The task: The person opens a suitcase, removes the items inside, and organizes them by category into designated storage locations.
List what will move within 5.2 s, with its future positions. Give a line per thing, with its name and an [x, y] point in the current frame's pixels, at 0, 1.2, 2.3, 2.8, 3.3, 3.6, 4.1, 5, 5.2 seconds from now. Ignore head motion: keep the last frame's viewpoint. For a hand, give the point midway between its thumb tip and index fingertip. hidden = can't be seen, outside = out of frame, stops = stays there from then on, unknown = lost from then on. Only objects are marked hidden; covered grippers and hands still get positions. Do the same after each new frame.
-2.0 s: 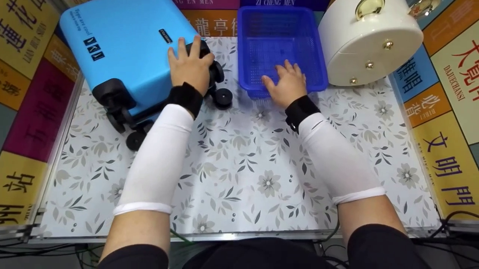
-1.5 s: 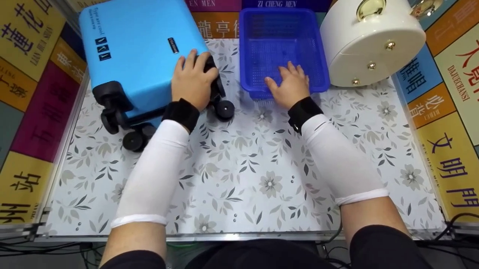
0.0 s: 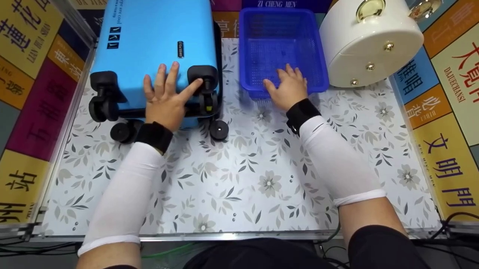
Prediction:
blue hard-shell suitcase: [157, 60] [156, 58] [154, 58] [154, 57] [168, 54] [170, 54] [161, 52] [138, 60] [133, 59]
left hand: [195, 88] [148, 95] [127, 92] [127, 93] [138, 92] [134, 93] [124, 92] [110, 89] [106, 92]

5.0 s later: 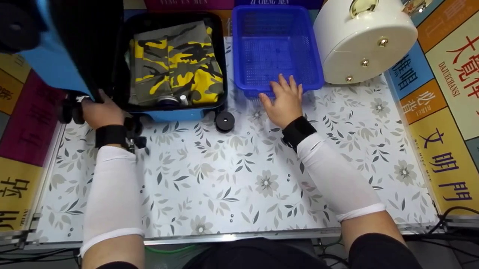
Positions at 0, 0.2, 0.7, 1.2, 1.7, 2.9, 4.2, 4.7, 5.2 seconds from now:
blue hard-shell suitcase: [131, 60] [126, 60] [121, 61] [123, 61] [130, 61] stops
yellow and gray camouflage garment: [176, 64] [176, 64] [176, 64] [176, 64] [176, 64] [183, 63] [181, 58] [181, 52] [190, 51]
left hand: [102, 90] [99, 93] [106, 96] [113, 95] [121, 97] [159, 66] [164, 65] [156, 52] [163, 58]

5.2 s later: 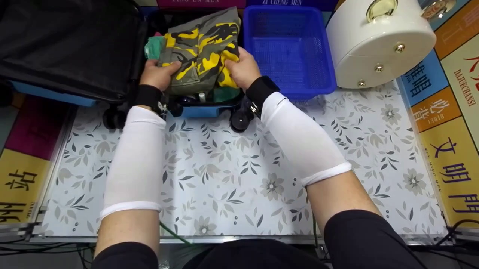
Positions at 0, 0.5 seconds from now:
left hand: [173, 57] [184, 61]
right hand: [229, 52] [231, 42]

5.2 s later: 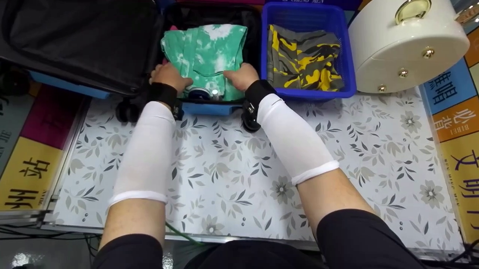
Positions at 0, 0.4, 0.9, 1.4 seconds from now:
green tie-dye garment: [204, 58] [204, 57] [205, 56] [209, 44]
left hand: [189, 71] [189, 69] [192, 64] [195, 56]

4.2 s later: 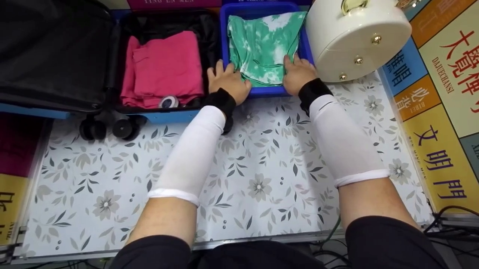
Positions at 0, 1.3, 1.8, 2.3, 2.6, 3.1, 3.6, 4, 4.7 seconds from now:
pink folded garment: [162, 70] [162, 70] [164, 69] [164, 69] [164, 68] [164, 68] [165, 66] [168, 60] [180, 42]
left hand: [248, 74] [204, 53] [142, 74] [150, 86] [155, 88] [151, 83] [147, 78] [145, 64] [155, 51]
right hand: [291, 60] [291, 54] [206, 57] [199, 77] [201, 77] [196, 80] [190, 74] [191, 70] [207, 54]

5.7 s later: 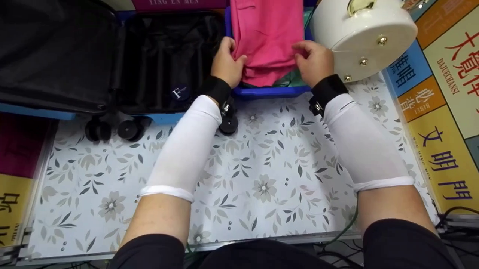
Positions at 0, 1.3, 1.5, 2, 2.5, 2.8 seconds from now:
left hand: [245, 50] [251, 61] [252, 61] [253, 62] [205, 63] [172, 72]
right hand: [298, 48] [303, 67] [303, 68] [304, 67] [332, 51] [399, 13]

